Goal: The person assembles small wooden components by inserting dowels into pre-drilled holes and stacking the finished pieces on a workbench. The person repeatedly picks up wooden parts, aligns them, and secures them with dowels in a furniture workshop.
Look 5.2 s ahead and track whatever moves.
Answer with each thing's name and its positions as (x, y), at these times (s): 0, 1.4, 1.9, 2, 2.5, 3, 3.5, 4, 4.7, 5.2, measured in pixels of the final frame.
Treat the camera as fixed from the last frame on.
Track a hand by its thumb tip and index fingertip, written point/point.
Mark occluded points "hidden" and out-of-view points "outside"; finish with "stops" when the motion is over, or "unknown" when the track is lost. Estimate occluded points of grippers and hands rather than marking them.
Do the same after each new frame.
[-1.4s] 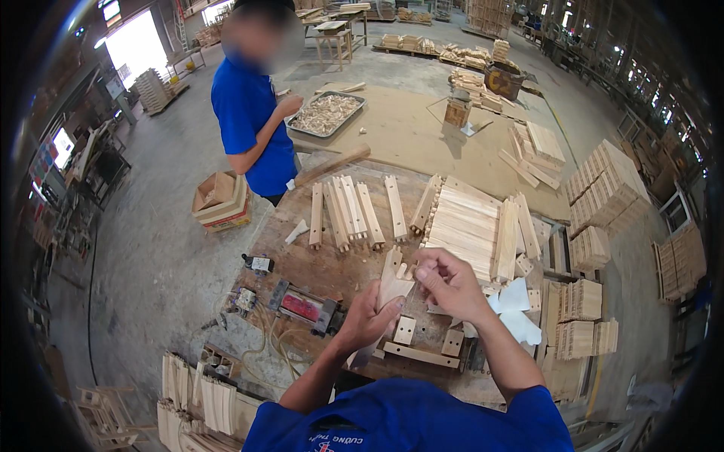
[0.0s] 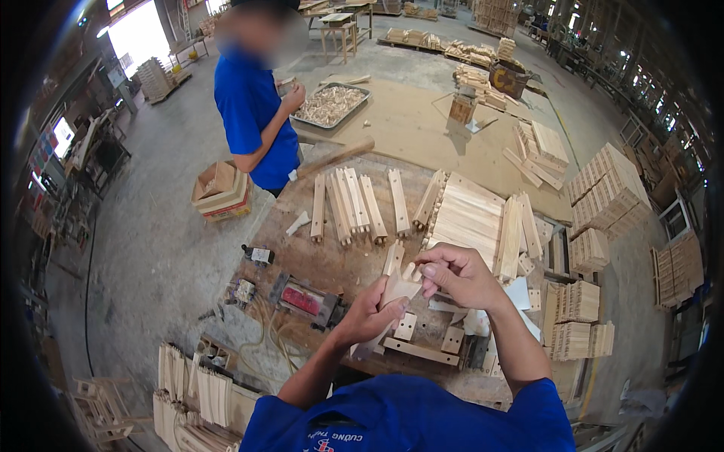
wooden rail with dowels: (397, 294) (395, 273) (435, 296) (439, 297) (425, 285) (423, 282) (417, 307) (419, 328) (424, 336) (423, 334)
wooden rail with dowels: (394, 259) hidden (392, 275) (389, 272) (409, 284) (410, 278) (410, 314) (415, 335) (420, 344) (420, 343)
left hand: (406, 302)/(404, 296) (390, 251)/(397, 253) (395, 280)/(382, 260) (393, 278)/(382, 263) (410, 288)/(407, 264) (417, 293)/(415, 275) (425, 318)/(424, 314) (375, 340)/(378, 336) (245, 308)/(243, 302) (227, 295)/(219, 302)
right hand: (426, 267)/(417, 269) (400, 309)/(409, 284) (426, 317)/(439, 298) (428, 316)/(441, 296) (417, 300)/(418, 285) (417, 308)/(427, 281) (429, 337)/(434, 305) (422, 346)/(421, 322) (406, 355)/(419, 322) (407, 356)/(420, 319)

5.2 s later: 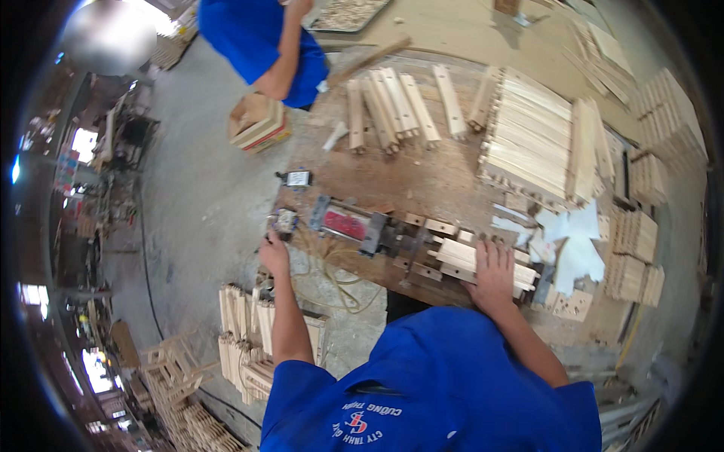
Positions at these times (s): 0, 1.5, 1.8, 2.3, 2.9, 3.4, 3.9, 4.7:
wooden rail with dowels: (484, 259) (491, 260) (486, 261) (491, 245) (468, 199) (486, 191) (469, 164) (576, 129)
wooden rail with dowels: (481, 269) (487, 270) (482, 271) (486, 254) (453, 203) (471, 201) (454, 170) (567, 124)
left hand: (269, 228)/(263, 236) (271, 222)/(271, 231) (269, 224)/(276, 232) (264, 236)/(254, 238) (472, 193)/(478, 192) (457, 153)/(471, 155) (467, 157)/(472, 150) (488, 134)/(488, 131)
right hand: (466, 282)/(482, 241) (467, 286)/(485, 243) (492, 281)/(497, 254) (502, 271)/(508, 245) (476, 247)/(487, 210) (492, 192)/(491, 189) (484, 218)/(497, 169) (557, 141)/(583, 139)

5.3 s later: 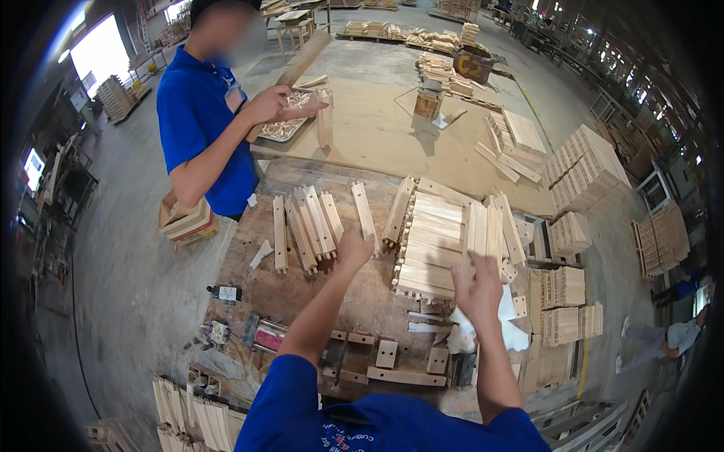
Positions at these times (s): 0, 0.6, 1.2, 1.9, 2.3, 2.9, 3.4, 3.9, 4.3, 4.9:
wooden rail with dowels: (365, 216) (371, 204) (361, 272) (372, 333) (363, 333) (369, 330) (388, 343) (397, 361) (406, 367) (407, 368)
wooden rail with dowels: (398, 210) (388, 200) (371, 278) (403, 324) (389, 329) (385, 325) (396, 337) (399, 354) (407, 360) (408, 360)
left hand: (373, 236)/(358, 224) (393, 226)/(377, 199) (366, 292)/(347, 262) (365, 322)/(381, 323) (362, 321)/(372, 316) (376, 322)/(389, 317) (404, 347)/(408, 335) (244, 342)/(244, 334) (208, 344)/(206, 343) (204, 338)/(199, 347)
right hand: (456, 273)/(471, 255) (440, 345)/(444, 333) (394, 329)/(392, 316) (397, 330)/(394, 323) (389, 333)/(391, 319) (387, 359)/(392, 335) (414, 363)/(418, 334) (410, 370)/(402, 348) (420, 377)/(416, 356) (402, 381)/(409, 344)

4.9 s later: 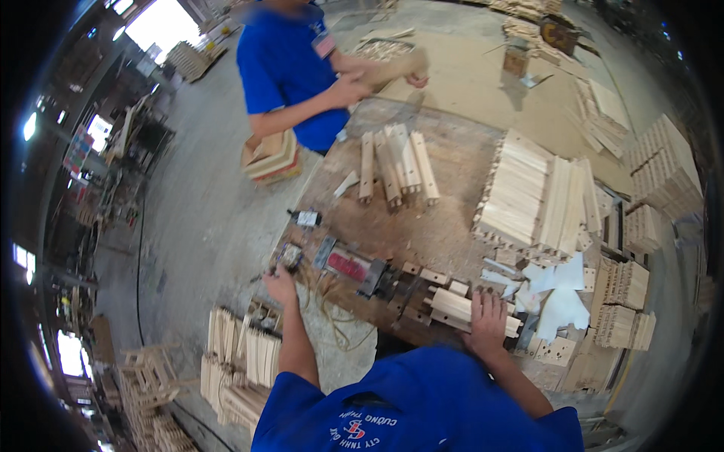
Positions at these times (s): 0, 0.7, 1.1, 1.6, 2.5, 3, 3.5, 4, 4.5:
wooden rail with dowels: (471, 318) (474, 319) (475, 318) (473, 319) (473, 309) (476, 307) (539, 188) (540, 195) (533, 192)
wooden rail with dowels: (474, 308) (478, 310) (478, 309) (476, 310) (477, 302) (483, 298) (548, 191) (549, 198) (541, 195)
left hand: (276, 259)/(268, 268) (281, 255)/(277, 268) (272, 253)/(280, 266) (280, 253)/(274, 266) (273, 254)/(281, 266) (273, 253)/(278, 265) (275, 254)/(277, 265) (273, 256)/(269, 265) (453, 182)/(432, 154)
right hand: (462, 332)/(478, 291) (462, 334)/(479, 294) (461, 333)/(479, 294) (460, 333)/(477, 296) (478, 323)/(485, 305) (485, 322)/(492, 303) (533, 188)/(555, 181) (532, 197)/(554, 185) (496, 250)/(506, 228)

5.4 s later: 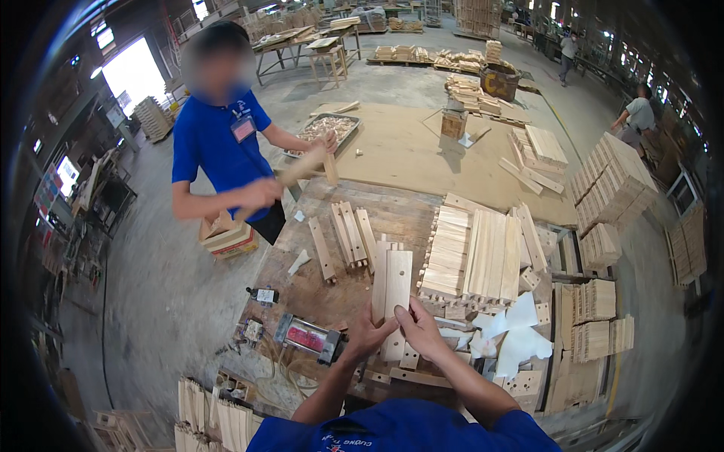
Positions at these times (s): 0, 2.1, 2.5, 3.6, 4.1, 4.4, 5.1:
wooden rail with dowels: (382, 292) (422, 364) (425, 369) stops
wooden rail with dowels: (397, 296) (428, 356) stops
left hand: (399, 321)/(387, 295) (286, 338)/(282, 331) (235, 342)/(228, 341) (235, 327)/(243, 334) (244, 325)/(239, 335) (239, 326)/(244, 335) (237, 328)/(244, 335)
right hand: (396, 311)/(395, 304) (425, 369)/(423, 353) (431, 375)/(429, 357) (425, 381)/(430, 351) (425, 377)/(428, 354) (434, 380)/(437, 358) (439, 377)/(441, 360)

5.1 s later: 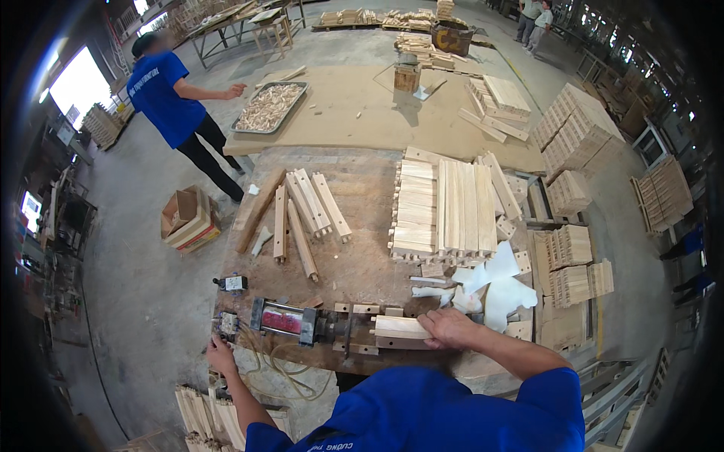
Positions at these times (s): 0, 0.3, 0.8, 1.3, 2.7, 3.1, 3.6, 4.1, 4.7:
wooden rail with dowels: (414, 332) (411, 265) (424, 198) (429, 203) (423, 206) (423, 206) (423, 206) (423, 206) hidden
wooden rail with dowels: (416, 323) (421, 259) (434, 197) (440, 202) (433, 206) (433, 206) (433, 206) (433, 206) hidden
wooden rail with dowels: (312, 200) (312, 200) (312, 200) (312, 200) (332, 270) (344, 281) (362, 297) (355, 311) (370, 308)
wooden rail with dowels: (331, 205) (331, 205) (331, 205) (331, 205) (364, 269) (362, 271) (378, 278) (376, 301) (397, 281)
left hand: (212, 326)/(221, 332) (211, 328)/(219, 334) (217, 330)/(222, 337) (286, 237)/(275, 233) (334, 282)/(341, 270) (350, 285)/(357, 272) (358, 289)/(362, 278) (357, 297)/(365, 287) (376, 302)/(371, 279)
right hand: (427, 339)/(426, 321) (417, 273)/(433, 254) (418, 197)/(442, 181) (418, 203)/(435, 175) (378, 289)/(367, 277) (368, 304)/(365, 287) (379, 321)/(375, 293) (384, 307)/(366, 302) (386, 300)/(379, 276)

